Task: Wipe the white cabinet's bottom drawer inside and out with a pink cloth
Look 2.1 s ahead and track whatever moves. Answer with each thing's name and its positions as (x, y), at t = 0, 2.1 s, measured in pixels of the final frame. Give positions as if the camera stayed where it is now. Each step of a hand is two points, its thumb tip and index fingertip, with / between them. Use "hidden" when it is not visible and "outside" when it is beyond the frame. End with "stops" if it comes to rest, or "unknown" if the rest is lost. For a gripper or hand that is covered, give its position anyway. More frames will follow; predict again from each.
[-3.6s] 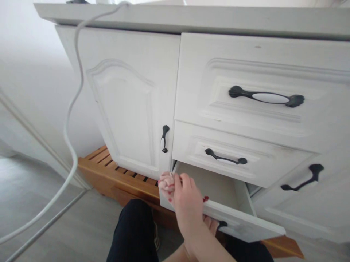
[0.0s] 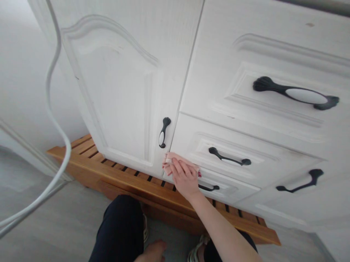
pink cloth with red pattern: (178, 162) (215, 247)
left hand: (162, 261)/(167, 252) (178, 257)/(181, 243)
right hand: (176, 172)/(171, 162) (217, 244)/(216, 230)

